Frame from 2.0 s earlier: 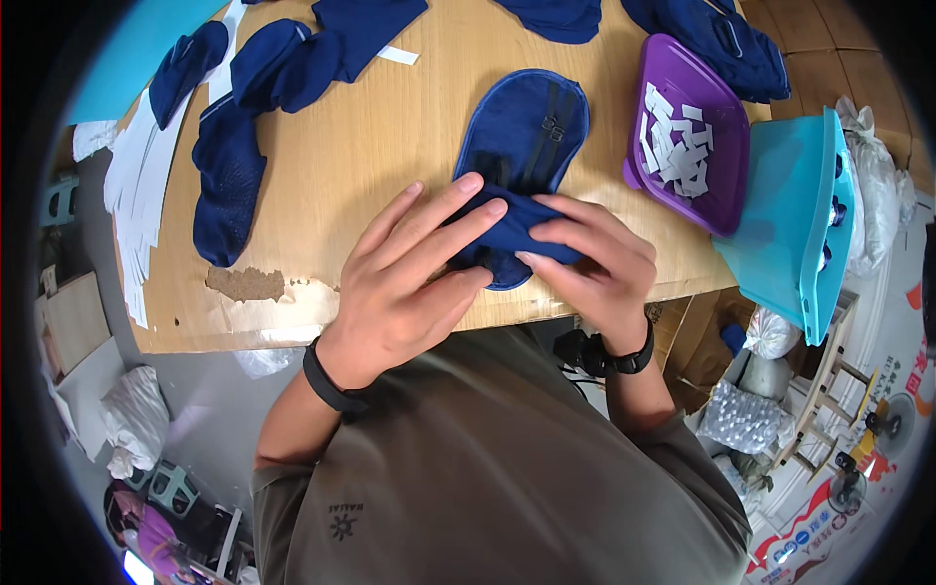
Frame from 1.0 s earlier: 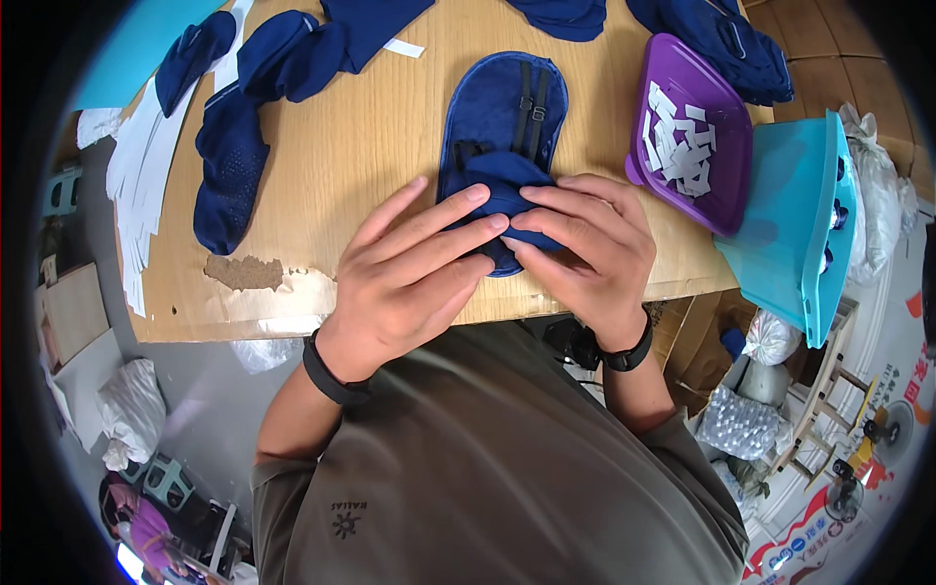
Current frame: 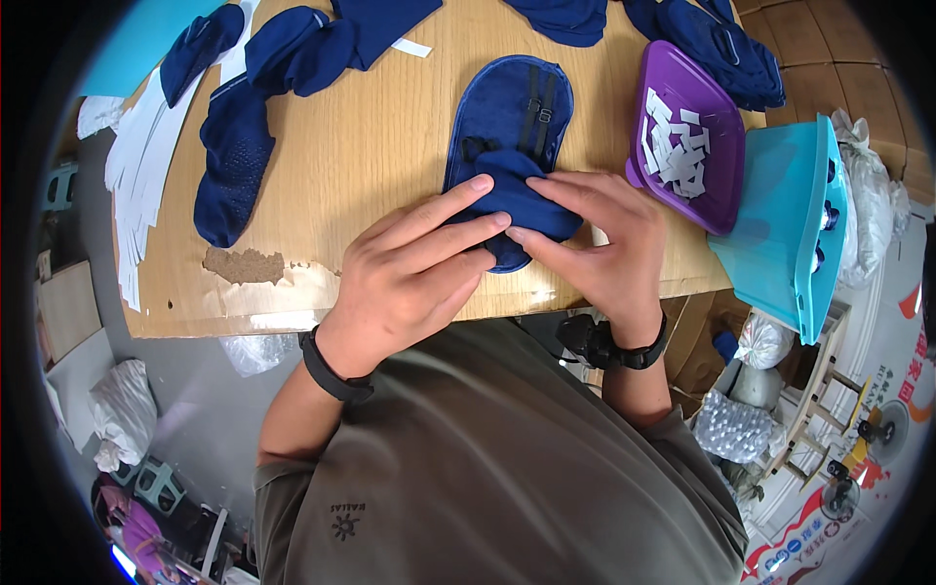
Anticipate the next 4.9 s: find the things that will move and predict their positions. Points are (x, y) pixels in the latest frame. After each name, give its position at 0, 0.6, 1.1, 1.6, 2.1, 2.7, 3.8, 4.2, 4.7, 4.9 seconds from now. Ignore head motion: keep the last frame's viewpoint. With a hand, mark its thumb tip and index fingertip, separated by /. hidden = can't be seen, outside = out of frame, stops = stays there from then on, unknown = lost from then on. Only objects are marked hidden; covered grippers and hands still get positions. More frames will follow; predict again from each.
folded navy socks: (519, 197) (493, 232) (492, 202) (480, 252) (414, 301) (379, 260) (431, 239) (452, 232) (442, 277) (438, 295)
left hand: (465, 265)/(475, 263) (475, 273)/(443, 181) (476, 224)/(467, 166) (465, 256)/(481, 204) (392, 301)/(402, 279) (374, 250)/(375, 249) (346, 223)/(361, 196) (393, 244)/(396, 226) (363, 251)/(369, 233) (371, 276)/(374, 255)
right hand: (530, 231)/(539, 182) (509, 268)/(535, 192) (500, 239)/(501, 175) (501, 290)/(502, 252) (426, 296)/(414, 256) (389, 281)/(395, 235) (372, 246)/(364, 197) (419, 255)/(409, 217) (392, 315)/(382, 255) (394, 332)/(384, 278)

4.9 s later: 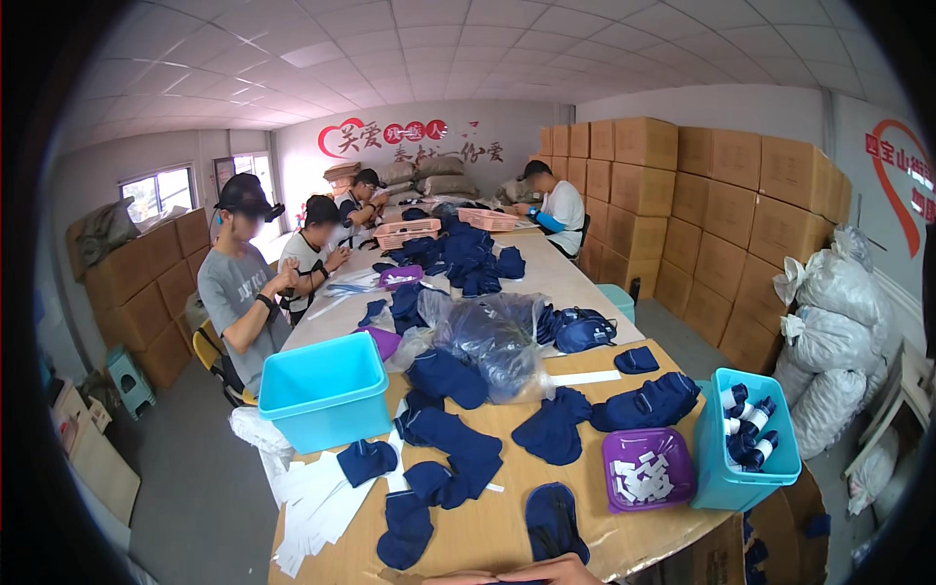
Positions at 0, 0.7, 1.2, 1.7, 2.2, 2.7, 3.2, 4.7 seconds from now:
navy eye mask with black straps: (556, 526) (556, 526) (556, 526) (556, 531) (562, 540) stops
folded navy socks: (530, 584) outside (583, 575) (607, 543) (595, 539) (605, 533) (590, 537) (590, 535)
left hand: outside/(492, 578) outside outside/(511, 583) outside (544, 580)/(541, 557) outside/(568, 558) outside/(562, 569) outside/(570, 573)
right hand: outside/(503, 576) outside outside/(593, 559) (609, 561)/(620, 531) (598, 553)/(601, 526) (603, 546)/(610, 524) (595, 550)/(599, 525) (595, 546)/(600, 525)

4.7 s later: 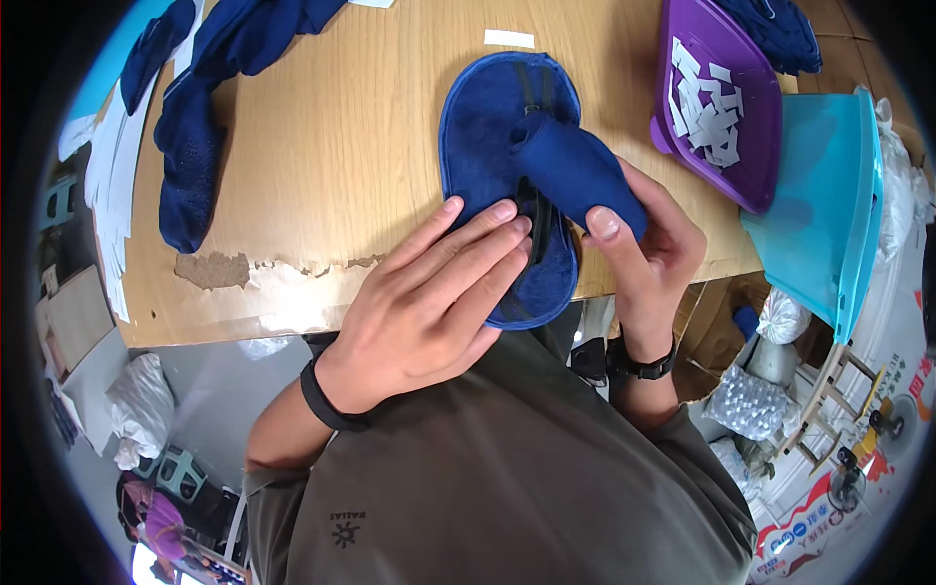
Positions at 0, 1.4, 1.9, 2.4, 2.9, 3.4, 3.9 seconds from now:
navy eye mask with black straps: (509, 184) (514, 171) (512, 168) (514, 173) (506, 172) (505, 154) (498, 155)
folded navy socks: (579, 175) (535, 226) (509, 232) (508, 241) (509, 242) (510, 212) hidden
left hand: (482, 316)/(513, 254) (467, 303)/(485, 284) (468, 295)/(488, 279) (463, 304)/(485, 296) (463, 283)/(473, 273) (480, 237)/(482, 219) (462, 240)/(499, 229)
right hand: (584, 214)/(603, 159) (548, 261)/(561, 221) (536, 263)/(535, 226) (537, 269)/(528, 243) (532, 273)/(522, 252) (525, 236)/(526, 207) (537, 204)/(542, 201)

